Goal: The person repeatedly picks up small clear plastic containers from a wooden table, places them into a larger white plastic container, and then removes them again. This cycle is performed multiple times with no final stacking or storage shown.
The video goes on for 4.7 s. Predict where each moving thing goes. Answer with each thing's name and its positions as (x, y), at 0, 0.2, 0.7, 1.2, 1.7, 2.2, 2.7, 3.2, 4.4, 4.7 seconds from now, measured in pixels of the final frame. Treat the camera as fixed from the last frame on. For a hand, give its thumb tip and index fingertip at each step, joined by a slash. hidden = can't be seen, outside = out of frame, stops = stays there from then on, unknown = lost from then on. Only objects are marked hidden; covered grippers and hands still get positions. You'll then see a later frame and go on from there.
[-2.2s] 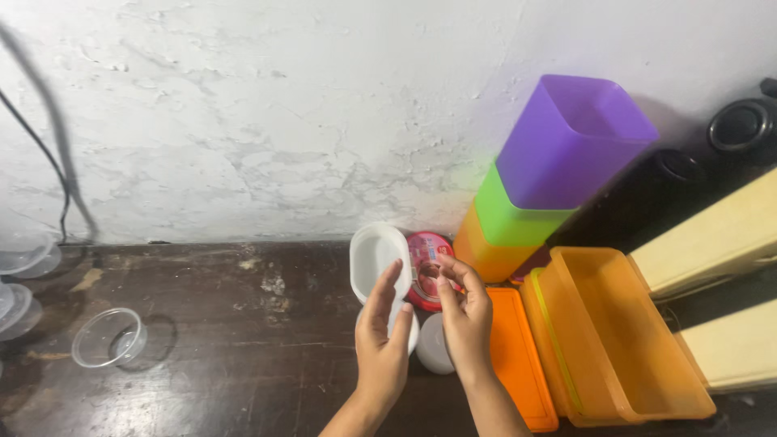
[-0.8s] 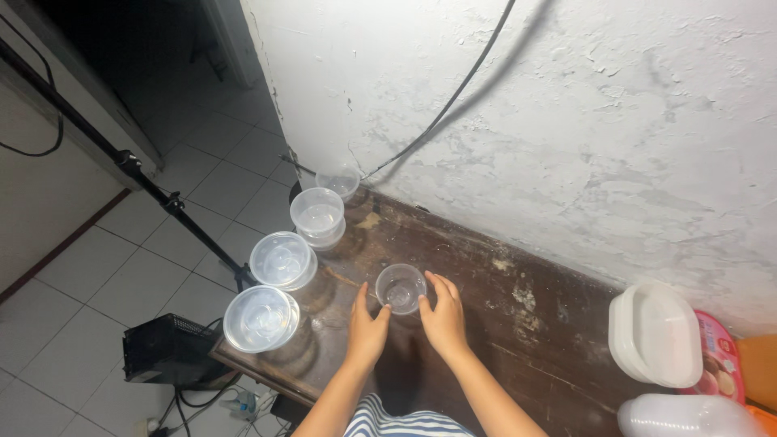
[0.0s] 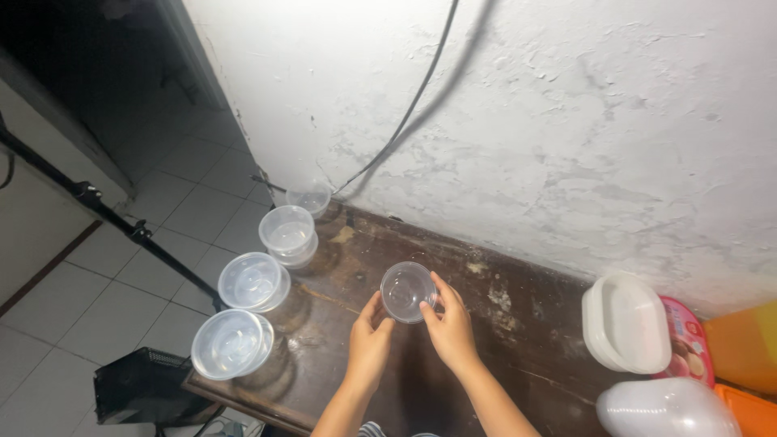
small clear plastic cup: (409, 293) (461, 301) (666, 374) (751, 428) outside outside (705, 433) stops
small clear plastic cup: (288, 233) (288, 233) (288, 233) (288, 233) (288, 233) (288, 233) (288, 233) (288, 233) (288, 233) (309, 236)
round clear plastic lid: (287, 227) (287, 227) (287, 227) (287, 227) (287, 227) (287, 227) (287, 227) (287, 227) (287, 227) (308, 231)
left hand: (390, 319)/(378, 292) (433, 333)/(423, 296) (620, 413)/(604, 351) outside/(684, 400) outside/(677, 422) outside/(654, 410) outside/(618, 398) (618, 422)/(582, 374) (299, 273)/(274, 262) (294, 237)/(273, 232)
right hand: (422, 303)/(434, 273) (481, 316)/(494, 282) (695, 398)/(710, 362) outside outside outside/(766, 426) outside/(767, 425) outside/(776, 430) (353, 278)/(349, 257) (331, 244)/(336, 224)

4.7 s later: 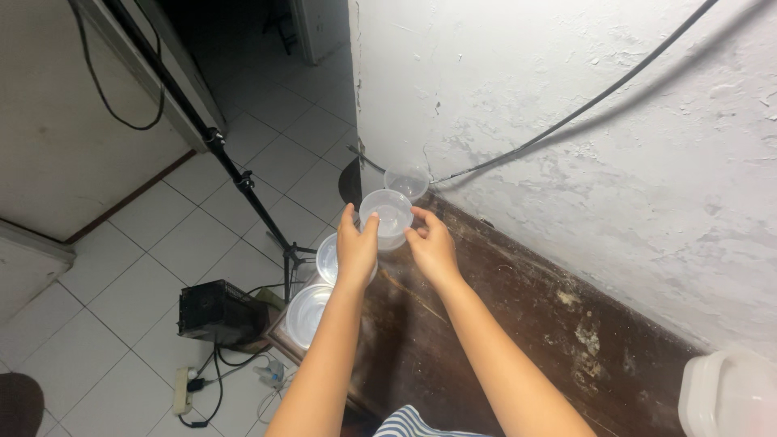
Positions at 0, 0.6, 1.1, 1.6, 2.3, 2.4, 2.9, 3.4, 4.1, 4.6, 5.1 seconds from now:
small clear plastic cup: (386, 216) (388, 215) (431, 250) (435, 285) (426, 289) stops
round clear plastic lid: (386, 211) (388, 210) (432, 245) (436, 281) (467, 290) (494, 298) outside outside outside outside outside
left hand: (373, 215)/(349, 204) (379, 200)/(358, 193) (432, 254)/(404, 233) (437, 295)/(413, 270) (468, 305)/(446, 273) (495, 316)/(469, 280) outside/(734, 416) outside outside outside outside
right hand: (408, 230)/(414, 210) (404, 219)/(415, 204) (445, 259)/(458, 241) (448, 293)/(461, 274) (478, 302)/(499, 275) (507, 312)/(529, 283) outside outside outside outside outside

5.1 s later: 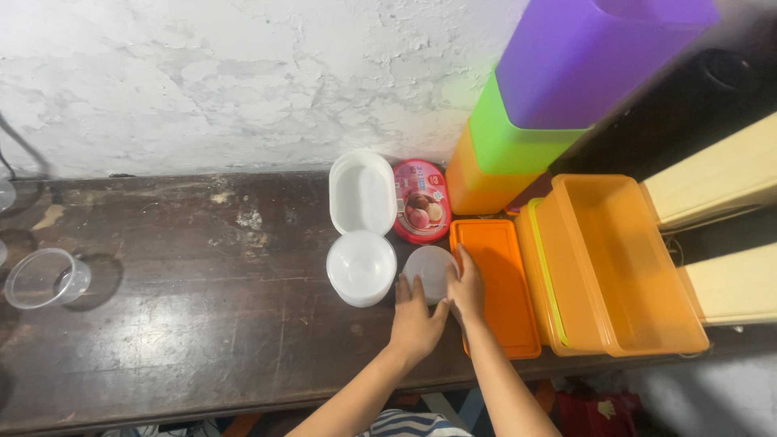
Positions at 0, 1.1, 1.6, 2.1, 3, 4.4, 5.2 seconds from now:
small clear plastic cup: (46, 278) (46, 278) (46, 278) (73, 261) (39, 214) (354, 261) (355, 264)
round clear plastic lid: (431, 273) hidden hidden hidden (260, 289) hidden hidden
left hand: (447, 302)/(414, 276) outside outside (40, 279)/(34, 275) outside (341, 289)/(313, 250) (337, 288)/(316, 249)
right hand: (450, 262)/(461, 245) (81, 217)/(79, 179) (65, 249)/(67, 225) (78, 264)/(97, 233) (48, 221)/(74, 177) (377, 271)/(381, 241) (371, 265)/(376, 234)

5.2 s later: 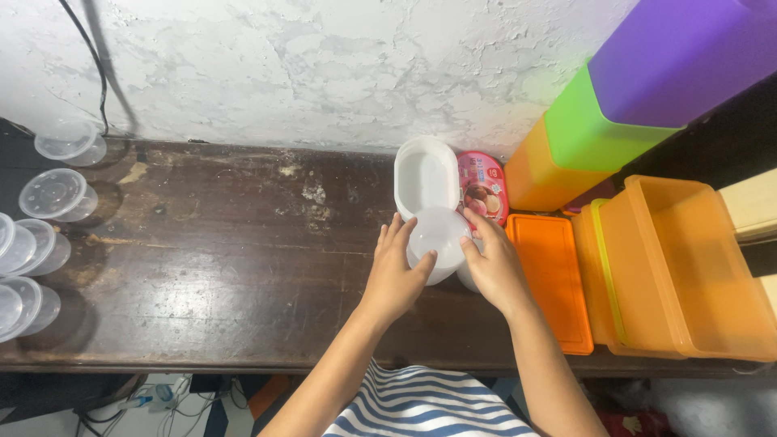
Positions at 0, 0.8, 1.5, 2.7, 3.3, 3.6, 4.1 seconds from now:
small clear plastic cup: (61, 198) (61, 198) (62, 181) (170, 198) (201, 236) (194, 238) (170, 253)
round clear plastic lid: (52, 193) (52, 193) (52, 176) (159, 193) (192, 231) (183, 232) (210, 198)
left hand: (433, 255)/(411, 219) (152, 183)/(133, 163) (21, 149)/(9, 151) (112, 186)/(122, 180) (156, 237)/(162, 227) (145, 236)/(149, 225) (143, 212)/(157, 187)
right hand: (463, 239)/(468, 211) (206, 168)/(201, 134) (76, 176)/(91, 155) (168, 193)/(190, 175) (195, 229)/(213, 210) (192, 227)/(206, 210) (241, 200)/(244, 168)

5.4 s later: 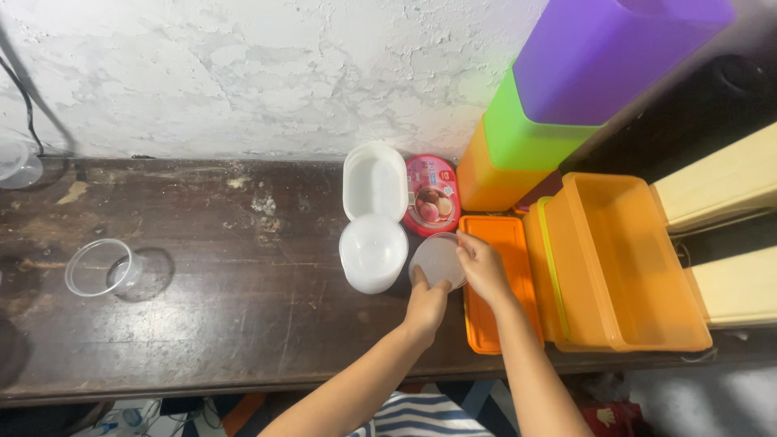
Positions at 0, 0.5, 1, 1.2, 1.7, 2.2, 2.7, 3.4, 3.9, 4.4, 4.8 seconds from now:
small clear plastic cup: (103, 268) (103, 268) (103, 268) (103, 268) (103, 268) (103, 268) (112, 257) (167, 256) (155, 222) (316, 191) (380, 225)
round clear plastic lid: (438, 262) (436, 264) (437, 263) (437, 262) (424, 270) stops
left hand: (445, 281)/(417, 265) (436, 285)/(411, 270) (440, 286)/(411, 270) (439, 286)/(410, 269) (462, 264)/(435, 217) (218, 206)/(218, 176) (44, 272)/(38, 265) (91, 266)/(107, 261) (50, 234)/(61, 220) (224, 209)/(219, 174) (331, 246)/(320, 218)
right hand: (459, 248)/(459, 231) (450, 256)/(447, 237) (450, 260)/(448, 236) (451, 258)/(449, 234) (467, 217)/(476, 191) (277, 163)/(275, 131) (121, 231)/(121, 207) (149, 248)/(160, 231) (141, 221)/(149, 197) (310, 192)/(320, 158) (387, 223)/(398, 199)

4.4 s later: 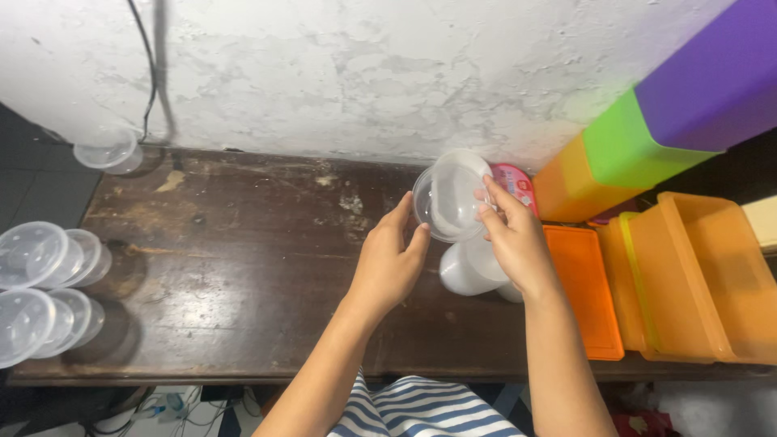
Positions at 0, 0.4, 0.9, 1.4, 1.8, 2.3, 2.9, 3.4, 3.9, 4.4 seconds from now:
small clear plastic cup: (453, 203) (499, 237) (487, 251) (484, 246) (478, 247) (528, 235) hidden hidden hidden hidden
clear lidded plastic cup: (109, 149) (109, 149) (109, 149) (109, 149) (109, 149) (109, 149) (109, 149) (131, 152) (150, 164) (176, 177)
left hand: (428, 222)/(408, 187) (497, 259)/(473, 231) (496, 267)/(468, 244) (484, 252)/(453, 230) (401, 215)/(374, 198) (313, 197)/(296, 188) (142, 161)/(134, 155) (103, 159)/(100, 169) (112, 165)/(104, 177) (151, 185)/(144, 188)
right hand: (481, 207)/(484, 175) (539, 239)/(541, 216) (524, 252)/(526, 230) (518, 238)/(522, 214) (497, 215)/(494, 207) (513, 202)/(518, 200) (259, 142)/(275, 134) (149, 149)/(150, 132) (150, 154)/(160, 135) (174, 164)/(186, 147)

